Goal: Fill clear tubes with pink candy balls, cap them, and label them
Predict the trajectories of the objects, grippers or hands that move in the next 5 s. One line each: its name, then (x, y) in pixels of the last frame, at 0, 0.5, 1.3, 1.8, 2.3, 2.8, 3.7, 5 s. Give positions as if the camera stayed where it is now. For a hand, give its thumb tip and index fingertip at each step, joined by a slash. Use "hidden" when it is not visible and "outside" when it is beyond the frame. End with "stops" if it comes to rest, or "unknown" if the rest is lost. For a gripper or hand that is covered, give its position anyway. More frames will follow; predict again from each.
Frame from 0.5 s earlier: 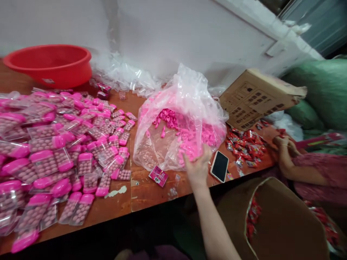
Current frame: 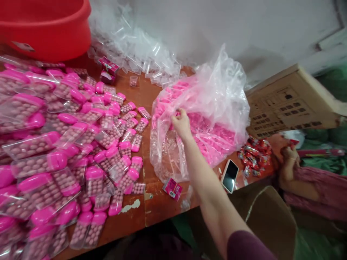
clear plastic bag of pink caps: (200, 123) (206, 124) (214, 123) (208, 132) (203, 139) stops
pink printed label sleeve: (170, 187) (170, 187) (170, 187) (170, 187) (164, 190) (154, 215) (143, 231) (149, 202)
pink printed label sleeve: (176, 191) (176, 191) (176, 191) (176, 191) (169, 185) (161, 209) (151, 224) (153, 195)
right hand: (170, 115)/(175, 109) (194, 136)/(194, 123) (194, 164)/(190, 156) (211, 169)/(209, 160) (163, 194)/(168, 178) (152, 217)/(162, 198) (157, 227)/(147, 217) (155, 195)/(153, 194)

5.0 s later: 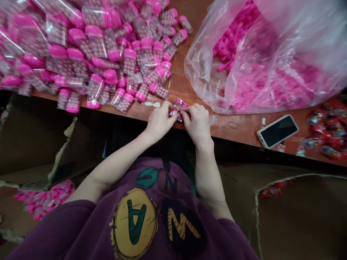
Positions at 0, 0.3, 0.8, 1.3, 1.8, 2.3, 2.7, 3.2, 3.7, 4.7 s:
pink printed label sleeve: (176, 110) (177, 106) (175, 104) (177, 107) (176, 108) (178, 107) (178, 103) (180, 108) (160, 109) (161, 117)
pink printed label sleeve: (182, 107) (180, 103) (178, 101) (180, 105) (179, 105) (181, 104) (181, 101) (185, 106) (178, 99) (175, 98)
left hand: (177, 114)/(173, 110) (177, 123)/(181, 117) (179, 122)/(182, 116) (178, 121)/(182, 115) (177, 122)/(182, 116) (176, 121)/(182, 116) (179, 115)/(184, 113) (175, 114)/(178, 118) (155, 116)/(162, 111) (160, 120)/(160, 123)
right hand: (183, 111)/(181, 113) (182, 108)/(182, 110) (185, 99)/(182, 99) (184, 95)/(183, 98) (181, 91)/(180, 91) (188, 93)/(187, 93) (188, 94)/(189, 92) (196, 93)/(193, 96) (181, 97)/(182, 99) (162, 119)/(164, 122)

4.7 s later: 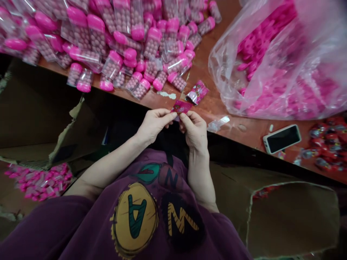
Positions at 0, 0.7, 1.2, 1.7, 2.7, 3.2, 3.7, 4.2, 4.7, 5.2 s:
pink printed label sleeve: (181, 109) (159, 99) (165, 98) (190, 103) (171, 108) (167, 110) (166, 111) (168, 104) (156, 98) (154, 95)
pink-capped candy tube: (177, 81) (175, 81) (176, 92) (176, 92) (176, 92) (176, 92) (176, 92) (176, 92) (173, 96) (180, 106)
left hand: (179, 112)/(177, 115) (163, 94)/(156, 108) (166, 95)/(162, 108) (181, 100)/(170, 112) (176, 103)/(167, 114) (173, 103)/(164, 115) (185, 122)/(175, 120) (172, 105)/(169, 111) (156, 93)/(149, 103) (154, 92)/(148, 103)
right hand: (182, 112)/(180, 115) (174, 85)/(178, 76) (174, 96)/(171, 95) (191, 103)/(188, 115) (180, 109)/(174, 115) (172, 108)/(171, 115) (167, 111)/(170, 117) (174, 103)/(172, 114) (171, 100)/(172, 88) (175, 113)/(184, 96)

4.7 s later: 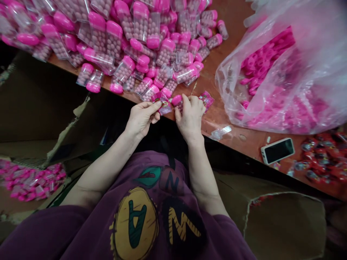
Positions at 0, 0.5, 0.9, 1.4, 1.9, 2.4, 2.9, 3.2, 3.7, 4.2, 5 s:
pink printed label sleeve: (164, 105) (164, 102) (168, 105) (173, 108) (174, 109) (175, 108) (172, 112) (174, 113) (170, 106) (172, 106) (176, 106)
pink-capped candy tube: (179, 103) (187, 114) (192, 123) (184, 125) (186, 125) (179, 126) (179, 127) (179, 128) (178, 124) stops
left hand: (165, 100)/(157, 109) (164, 98)/(156, 108) (171, 102)/(165, 111) (177, 104)/(171, 115) (176, 106)/(171, 116) (180, 109)/(176, 119) (186, 122)/(179, 124) (185, 124)/(181, 125) (183, 112)/(179, 115) (182, 112)/(178, 119) (185, 118)/(181, 121)
right hand: (176, 107)/(179, 95) (181, 120)/(192, 104) (197, 122)/(192, 116) (186, 125)/(186, 117) (188, 124)/(188, 116) (181, 127)/(183, 116) (178, 131)/(183, 116) (181, 130)/(182, 118) (179, 132)/(183, 123) (176, 131)/(183, 120) (176, 133)/(181, 123)

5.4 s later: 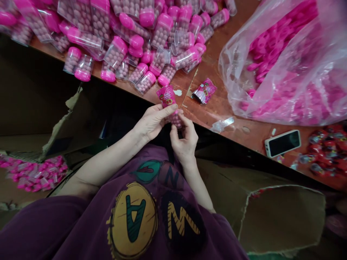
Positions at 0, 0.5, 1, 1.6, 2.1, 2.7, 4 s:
pink printed label sleeve: (166, 97) (169, 101) (174, 107) (174, 110) (173, 110) (169, 108) hidden
pink-capped candy tube: (175, 117) (174, 120) (176, 119) (175, 116) (174, 115) (169, 109) hidden
left hand: (181, 102)/(177, 108) (180, 109)/(179, 112) (186, 117)/(181, 118) (185, 112)/(179, 116) (184, 111)/(177, 118) (177, 114)/(172, 115) (72, 18)/(87, 32)
right hand: (172, 127)/(177, 114) (173, 127)/(179, 117) (174, 125)/(183, 114) (173, 122)/(180, 113) (172, 121)/(178, 117) (164, 120)/(174, 118) (171, 83)/(162, 74)

